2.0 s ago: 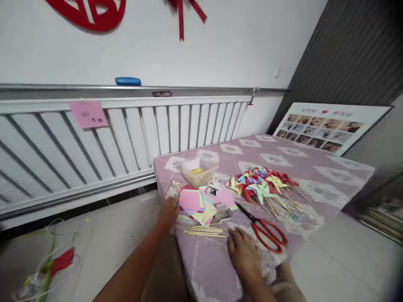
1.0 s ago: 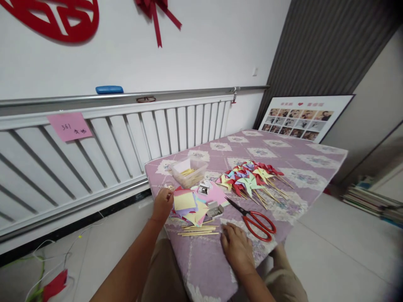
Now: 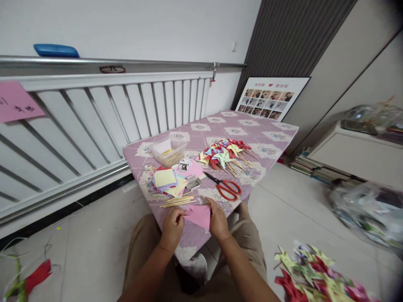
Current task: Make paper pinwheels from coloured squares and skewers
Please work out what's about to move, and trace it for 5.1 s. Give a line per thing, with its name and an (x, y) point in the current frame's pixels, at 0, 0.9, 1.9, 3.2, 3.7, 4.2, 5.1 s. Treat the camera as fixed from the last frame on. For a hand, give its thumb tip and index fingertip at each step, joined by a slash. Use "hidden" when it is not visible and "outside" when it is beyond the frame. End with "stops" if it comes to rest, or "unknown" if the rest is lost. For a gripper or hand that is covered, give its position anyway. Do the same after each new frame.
pink paper square: (198, 216) (196, 215) (197, 212) (185, 213) (185, 215) (184, 218) hidden
red-handled scissors: (222, 185) (222, 185) (222, 185) (219, 185) (226, 201) (221, 260) (211, 268)
right hand: (207, 211)/(205, 197) (200, 233)/(201, 218) (210, 221)/(206, 220) (223, 190)/(221, 189) (229, 206)/(226, 202) (227, 269)/(211, 252) (206, 270)/(200, 268)

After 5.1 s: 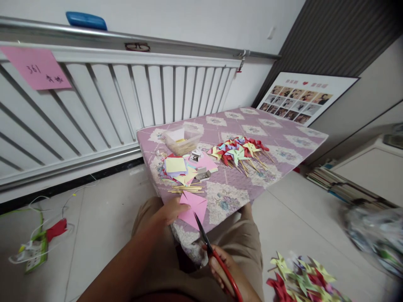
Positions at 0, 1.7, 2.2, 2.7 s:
pink paper square: hidden (192, 208) (191, 209) (196, 231)
red-handled scissors: (213, 255) (209, 250) (215, 259) (228, 230)
right hand: (209, 256)/(202, 253) (207, 253)/(200, 249) (219, 268)/(208, 255) (220, 231)/(219, 219)

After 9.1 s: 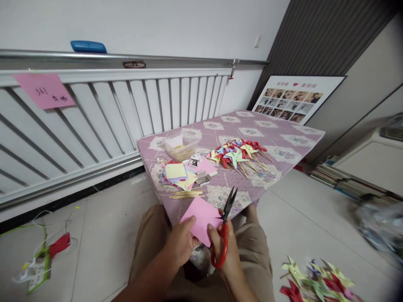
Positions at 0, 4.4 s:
pink paper square: (201, 220) (197, 228)

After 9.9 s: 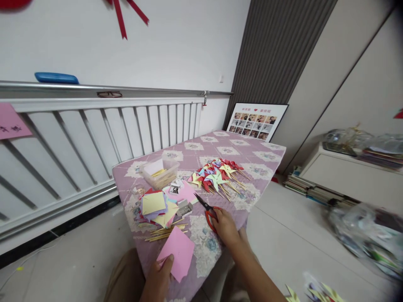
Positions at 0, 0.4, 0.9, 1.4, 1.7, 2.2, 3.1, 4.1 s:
pink paper square: (177, 253) (176, 250) (191, 228) (195, 219) (197, 222) (191, 223) (178, 224) (181, 225)
left hand: (176, 253)/(176, 260) (176, 250)/(176, 254) (190, 228)/(186, 225) (193, 219)/(192, 214) (194, 222)/(196, 223) (193, 222)/(188, 217) (181, 229)/(182, 235) (184, 230)/(186, 239)
right hand: (214, 217)/(212, 210) (215, 217)/(212, 212) (216, 220)/(217, 210) (207, 237)/(206, 222) (207, 237)/(202, 230) (202, 237)/(198, 235) (187, 227)/(189, 235) (189, 227)/(191, 235)

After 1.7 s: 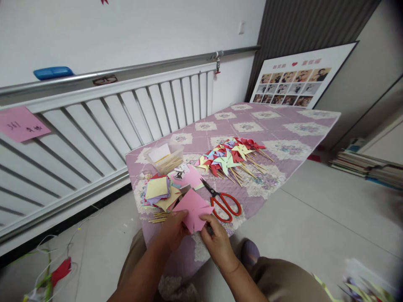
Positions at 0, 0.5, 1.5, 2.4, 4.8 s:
pink paper square: (193, 210) (186, 211) (172, 211) (176, 212) (195, 209)
left hand: (190, 210)/(193, 211) (187, 210)/(184, 204) (175, 217)/(177, 222) (180, 217)/(182, 225) (195, 214)/(194, 213)
right hand: (205, 226)/(199, 218) (198, 225)/(193, 223) (181, 215)/(183, 223) (184, 214)/(186, 223) (195, 212)/(193, 208)

